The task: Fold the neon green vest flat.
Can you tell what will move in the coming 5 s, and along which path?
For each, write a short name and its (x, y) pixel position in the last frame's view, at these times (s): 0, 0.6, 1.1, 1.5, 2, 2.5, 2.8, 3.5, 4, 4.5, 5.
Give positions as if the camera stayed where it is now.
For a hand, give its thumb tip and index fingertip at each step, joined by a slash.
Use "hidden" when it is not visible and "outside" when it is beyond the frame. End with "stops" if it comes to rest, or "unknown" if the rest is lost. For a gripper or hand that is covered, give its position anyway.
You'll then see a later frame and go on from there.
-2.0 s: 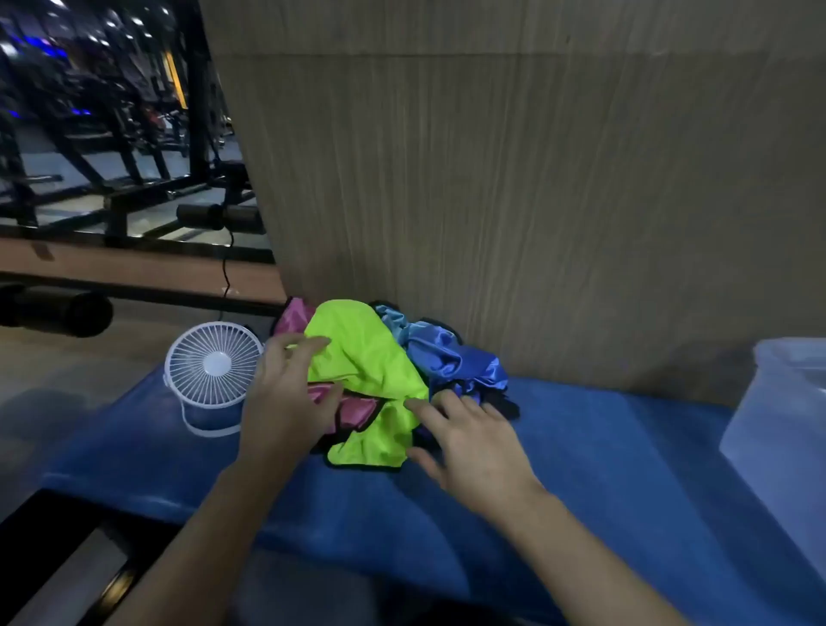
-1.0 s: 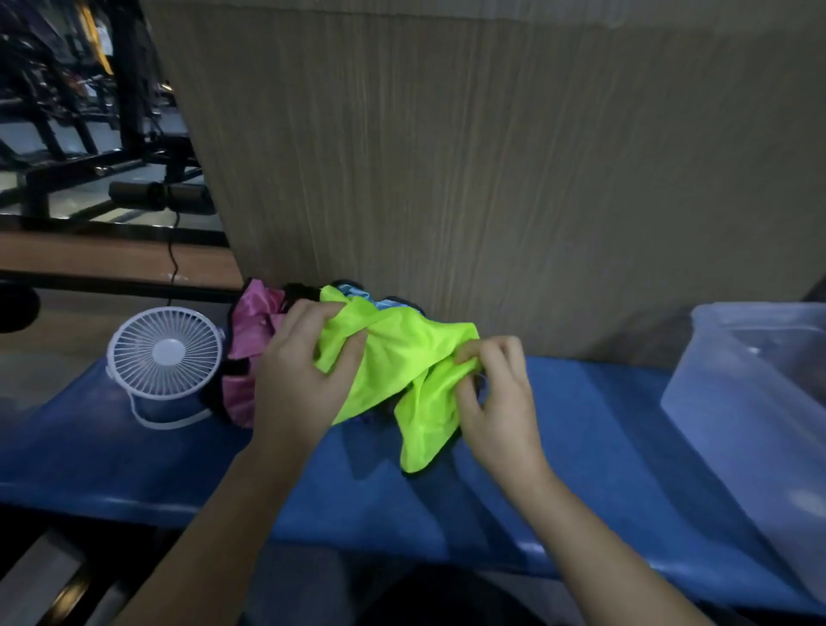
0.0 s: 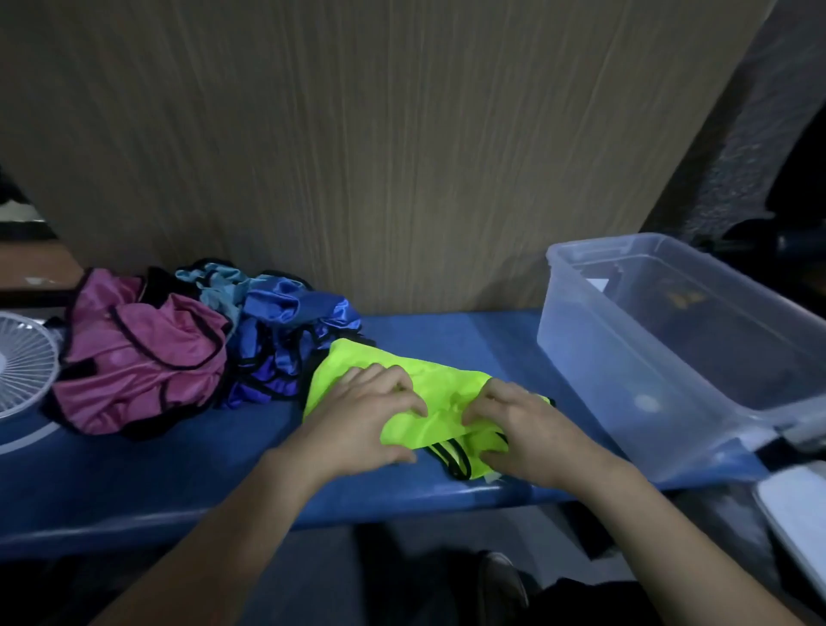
neon green vest: (429, 400) (432, 405) (414, 405) (409, 401) (426, 406) (426, 418) (430, 445) (433, 471) (389, 557) (315, 526) (341, 516)
left hand: (418, 459)/(428, 413) (384, 368)/(387, 366) (406, 450)/(405, 378) (481, 515)/(491, 456) (444, 403)/(446, 395) (423, 347)/(421, 353) (415, 342)/(416, 346) (440, 353)/(439, 359) (382, 309)/(391, 307) (364, 318)/(372, 309) (355, 364)/(384, 314)
right hand: (479, 452)/(460, 415) (541, 404)/(525, 397) (480, 409)/(473, 392) (526, 392)/(519, 390) (523, 400)/(520, 369) (461, 382)/(462, 361) (434, 413)/(444, 387) (442, 348)/(435, 351) (385, 305)/(396, 290) (368, 313)/(416, 354) (352, 362)/(376, 339)

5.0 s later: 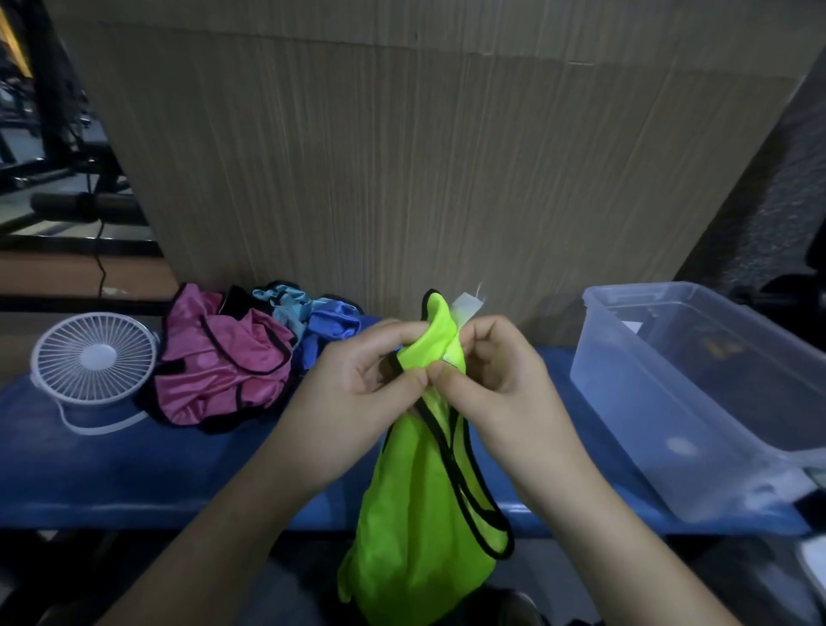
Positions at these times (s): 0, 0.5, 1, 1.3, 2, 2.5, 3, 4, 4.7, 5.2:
neon green vest: (416, 490) (413, 537) (403, 531) (395, 514) (380, 514) (385, 501) (416, 483) (401, 511) (394, 491) (396, 482)
left hand: (429, 371)/(454, 333) (331, 356)/(356, 336) (268, 338)/(314, 326) (291, 358)/(325, 327) (278, 334)/(280, 328) (258, 328)/(246, 345) (307, 304)/(293, 329) (393, 376)/(405, 371) (401, 387)/(409, 355) (410, 391)/(415, 367)
right hand: (429, 369)/(445, 353) (525, 358)/(515, 350) (588, 348)/(551, 319) (570, 352)/(527, 311) (550, 387)/(507, 372) (553, 377)/(551, 374) (538, 330)/(547, 326) (456, 387)/(437, 368) (436, 401)/(414, 361) (432, 402)/(420, 361)

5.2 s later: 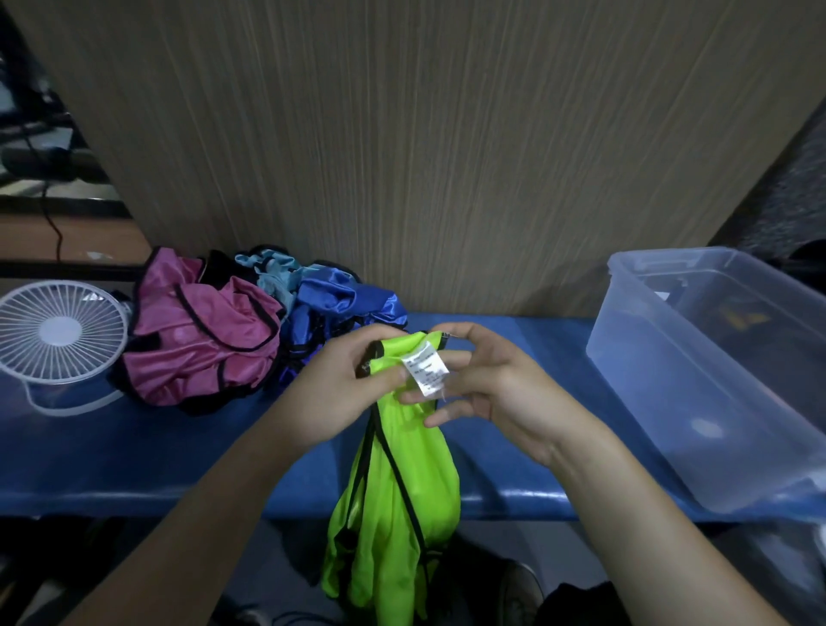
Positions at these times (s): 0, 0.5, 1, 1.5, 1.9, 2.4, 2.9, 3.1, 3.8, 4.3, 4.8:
neon green vest: (398, 480) (398, 479) (398, 479) (407, 493) (475, 604) (377, 594) (338, 495) (341, 494) (384, 533) (430, 507) (416, 579)
left hand: (414, 375)/(419, 347) (405, 364)/(409, 348) (404, 362)/(407, 342) (398, 349)/(385, 344) (448, 279)/(444, 281) (327, 182)/(325, 176) (278, 221)/(290, 203) (255, 227)/(264, 213) (242, 278)/(252, 246) (219, 201)/(223, 174) (217, 46)/outside
right hand: (439, 389)/(425, 340) (410, 370)/(404, 349) (411, 381)/(433, 366) (424, 372)/(421, 350) (481, 326)/(508, 335) (433, 536)/(474, 420) (428, 564)/(440, 516) (444, 546)/(467, 514) (495, 508)/(531, 507) (539, 466)/(583, 459) (553, 495)/(580, 404)

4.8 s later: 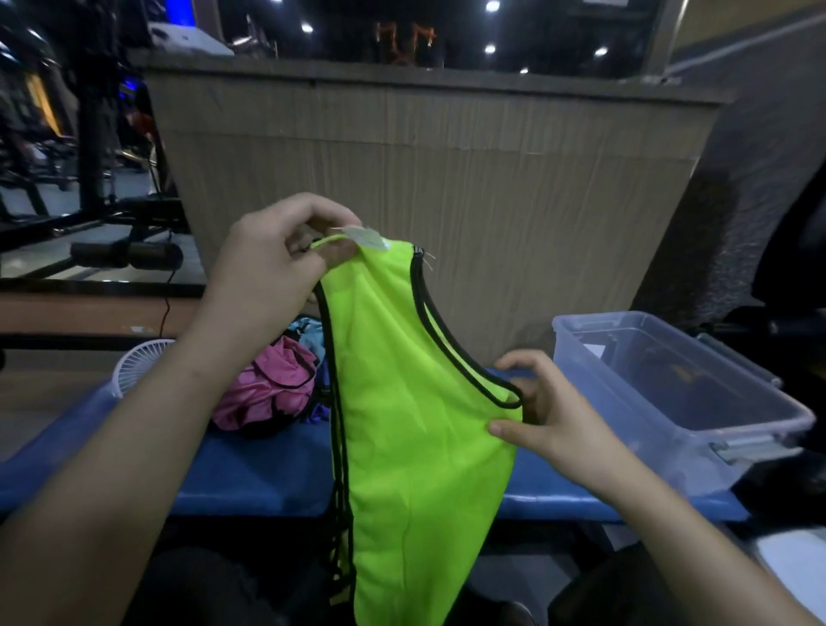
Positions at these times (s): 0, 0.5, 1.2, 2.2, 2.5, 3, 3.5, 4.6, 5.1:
neon green vest: (413, 445) (426, 401) (424, 311) (425, 438) (427, 432) (422, 449) stops
left hand: (350, 242)/(355, 223) (370, 204)/(375, 199) (384, 149)/(390, 143) (414, 366)/(423, 363) (415, 439)/(421, 434) (411, 519)/(416, 516) (411, 514)/(415, 511) (397, 376)/(403, 363) (399, 364)/(399, 343)
right hand: (484, 429)/(494, 380) (489, 375)/(494, 371) (467, 265)/(465, 258) (474, 397)/(473, 386) (474, 434)/(468, 419) (487, 458)/(473, 448) (493, 450)/(473, 441) (473, 393)/(467, 380) (471, 383)/(463, 372)

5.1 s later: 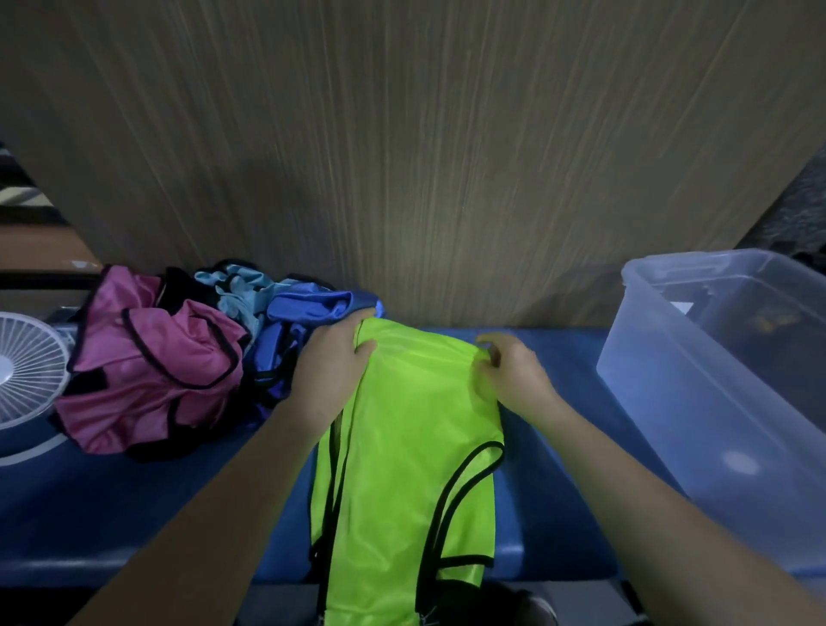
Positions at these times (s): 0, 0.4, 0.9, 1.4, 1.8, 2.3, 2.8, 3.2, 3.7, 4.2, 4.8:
neon green vest: (410, 458) (404, 457) (473, 448) (472, 425) (473, 425) (480, 475) (481, 483) (478, 490) (465, 484) (476, 488) (477, 479)
left hand: (376, 340)/(376, 306) (376, 352)/(362, 330) (427, 328)/(416, 313) (423, 302)/(423, 291) (425, 316)/(424, 304) (421, 428)/(426, 416) (423, 555)/(460, 522) (464, 505)/(454, 476) (463, 494)/(428, 401) (451, 484)/(412, 396) (432, 439)/(420, 391)
right hand: (486, 362)/(473, 343) (468, 375)/(471, 364) (547, 348)/(531, 332) (534, 328)/(527, 316) (540, 334)/(533, 324) (572, 423)/(563, 411) (581, 539)/(553, 518) (527, 483)/(526, 457) (490, 481)/(494, 416) (513, 470)/(505, 409) (518, 444)/(510, 391)

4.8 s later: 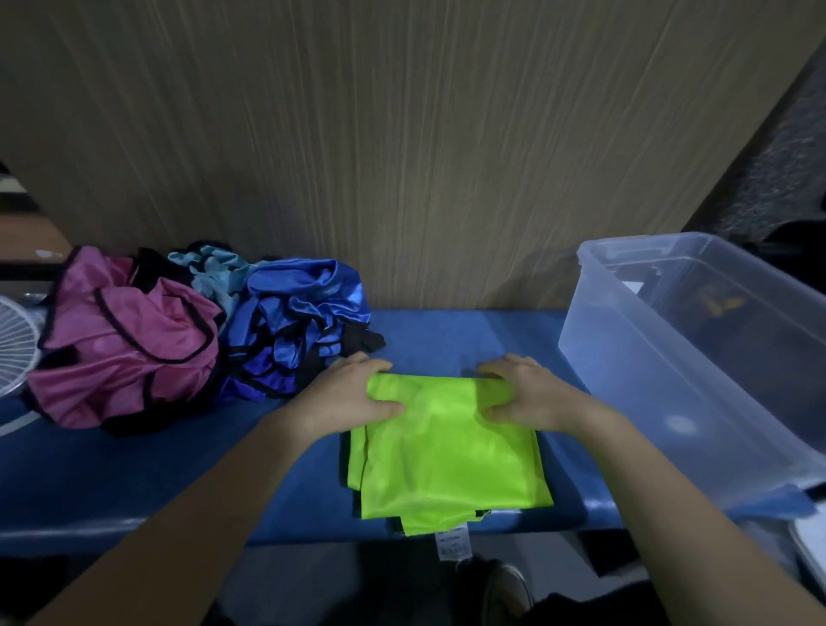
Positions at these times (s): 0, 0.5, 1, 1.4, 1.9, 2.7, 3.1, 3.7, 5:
neon green vest: (445, 445) (445, 427) (447, 430) (448, 444) (450, 449) (438, 449) (437, 450) (446, 447) (467, 330)
left hand: (403, 408)/(393, 366) (404, 394)/(394, 370) (373, 427)/(391, 402) (388, 475)/(397, 450) (414, 442)/(403, 443) (429, 470)/(403, 396) (429, 476)/(406, 391) (414, 508)/(417, 467) (440, 354)/(445, 344)
right hand: (484, 412)/(477, 365) (493, 394)/(494, 378) (518, 426)/(502, 408) (518, 472)/(506, 453) (496, 452)/(495, 438) (456, 482)/(459, 403) (450, 478)/(462, 415) (476, 526)/(459, 464) (505, 349)/(482, 342)

